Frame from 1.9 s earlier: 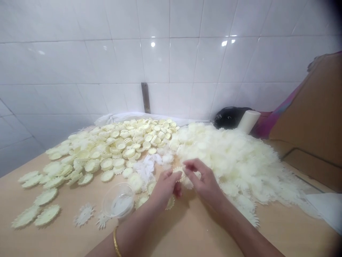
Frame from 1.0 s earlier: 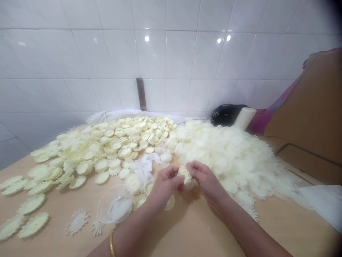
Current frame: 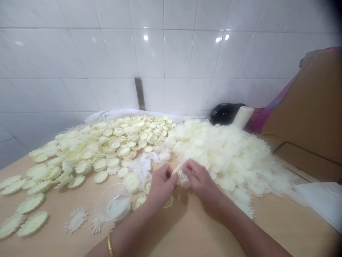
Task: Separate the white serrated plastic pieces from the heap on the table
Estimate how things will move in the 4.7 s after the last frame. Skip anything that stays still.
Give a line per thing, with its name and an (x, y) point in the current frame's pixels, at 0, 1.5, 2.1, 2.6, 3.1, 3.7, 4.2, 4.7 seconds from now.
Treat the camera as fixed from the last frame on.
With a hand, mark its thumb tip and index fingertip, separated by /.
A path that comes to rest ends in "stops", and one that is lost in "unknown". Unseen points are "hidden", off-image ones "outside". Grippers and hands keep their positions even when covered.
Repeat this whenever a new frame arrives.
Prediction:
small stack of cream serrated plastic pieces: (180, 176) (183, 186) (177, 178) (174, 175) (176, 186) (178, 178) (181, 182) (182, 175)
left hand: (178, 176)/(172, 179) (190, 182)/(182, 184) (183, 176)/(182, 179) (180, 171)/(180, 180) (176, 164)/(176, 187) (180, 173)/(181, 183) (185, 186)/(185, 184) (185, 176)/(182, 175)
right hand: (184, 167)/(189, 175) (204, 151)/(207, 162) (193, 166)/(185, 167) (179, 175)/(175, 171) (178, 179)/(177, 182) (179, 176)/(182, 176) (182, 173)/(185, 181) (187, 162)/(191, 173)

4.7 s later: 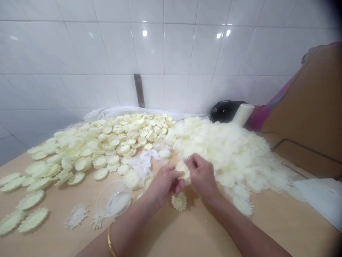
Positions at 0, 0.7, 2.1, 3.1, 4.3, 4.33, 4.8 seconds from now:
small stack of cream serrated plastic pieces: (182, 172) (177, 173) (173, 176) (171, 172) (165, 168) (167, 169) (174, 172)
left hand: (185, 173)/(182, 171) (185, 175)/(184, 173) (178, 169)/(178, 170) (183, 172)/(181, 171) (174, 170)/(173, 171) (176, 171)/(174, 171) (180, 173)/(180, 174)
right hand: (187, 159)/(191, 169) (183, 163)/(187, 171) (190, 161)/(182, 160) (182, 165)/(193, 175) (188, 163)/(198, 172) (188, 164)/(197, 172) (194, 157)/(195, 163)

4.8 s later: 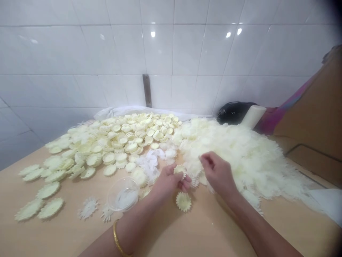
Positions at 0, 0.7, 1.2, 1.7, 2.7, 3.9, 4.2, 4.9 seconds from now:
small stack of cream serrated plastic pieces: (180, 172) (183, 176) (187, 177) (192, 186) (185, 176) (188, 180) (189, 178) (193, 178)
left hand: (187, 173)/(187, 174) (182, 163)/(183, 181) (194, 176)/(192, 182) (196, 182)/(189, 185) (186, 171)/(183, 185) (191, 174)/(188, 186) (192, 173)/(192, 183) (194, 169)/(190, 182)
right hand: (201, 158)/(202, 164) (188, 168)/(185, 169) (189, 165)/(197, 178) (215, 149)/(218, 164) (189, 167)/(186, 171) (189, 169)/(191, 176) (195, 160)/(200, 173) (199, 156)/(203, 169)

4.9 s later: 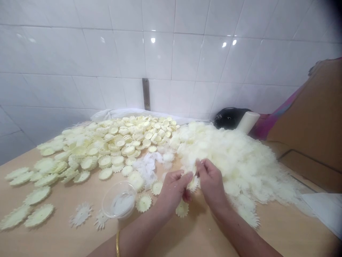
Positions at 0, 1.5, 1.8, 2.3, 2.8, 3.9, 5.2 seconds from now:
small stack of cream serrated plastic pieces: (191, 183) (177, 181) (178, 180) (181, 184) (181, 182) (180, 181) (188, 179)
thin white serrated plastic piece: hidden (188, 175) (189, 181) (191, 182) (189, 182) hidden hidden
left hand: (193, 173)/(189, 187) (183, 171)/(183, 177) (186, 172)/(186, 178) (189, 176)/(188, 183) (188, 178)/(187, 184) (186, 174)/(187, 178) (191, 175)/(194, 180)
right hand: (198, 160)/(202, 173) (200, 167)/(193, 162) (190, 172)/(191, 180) (190, 173)/(198, 182) (190, 171)/(196, 183) (194, 169)/(196, 178) (193, 170)/(196, 177)

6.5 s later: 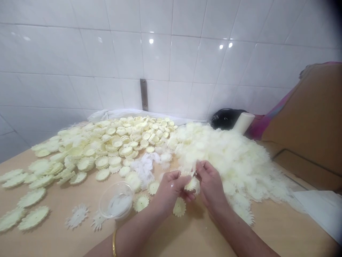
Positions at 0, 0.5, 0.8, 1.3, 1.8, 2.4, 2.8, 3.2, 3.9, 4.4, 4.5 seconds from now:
small stack of cream serrated plastic pieces: (191, 183) (178, 184) (181, 188) (175, 183) (170, 177) (171, 176) (177, 180) (178, 181) (178, 180) (180, 180) (181, 180)
left hand: (191, 180)/(191, 185) (184, 182)/(183, 175) (190, 177)/(188, 184) (185, 177)/(180, 180) (180, 174)/(174, 176) (177, 175)/(176, 170) (185, 175)/(186, 179) (185, 175)/(182, 187) (186, 176)/(185, 179) (188, 176)/(188, 183) (188, 174)/(189, 181)
right hand: (202, 159)/(202, 169) (194, 165)/(198, 175) (190, 168)/(198, 181) (187, 175)/(189, 182) (197, 162)/(203, 175) (197, 165)/(197, 171) (192, 169)/(192, 177) (183, 180)/(181, 174) (187, 174)/(185, 185) (191, 170)/(196, 181) (193, 167)/(198, 179)

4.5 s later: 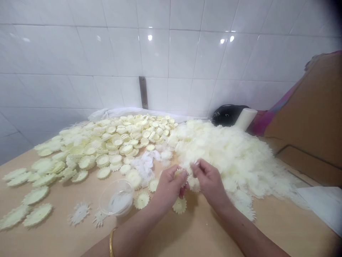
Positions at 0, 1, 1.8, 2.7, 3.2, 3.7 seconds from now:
small stack of cream serrated plastic pieces: (181, 177) (176, 177) (176, 176) (177, 178) (180, 191) hidden
left hand: (187, 171)/(189, 178) (181, 167)/(184, 172) (185, 173)/(184, 176) (187, 176)/(185, 180) (185, 197)/(186, 203) (188, 174)/(186, 182)
right hand: (192, 164)/(198, 176) (191, 177)/(179, 172) (188, 171)/(191, 180) (195, 162)/(205, 173) (199, 158)/(208, 170) (189, 168)/(194, 179)

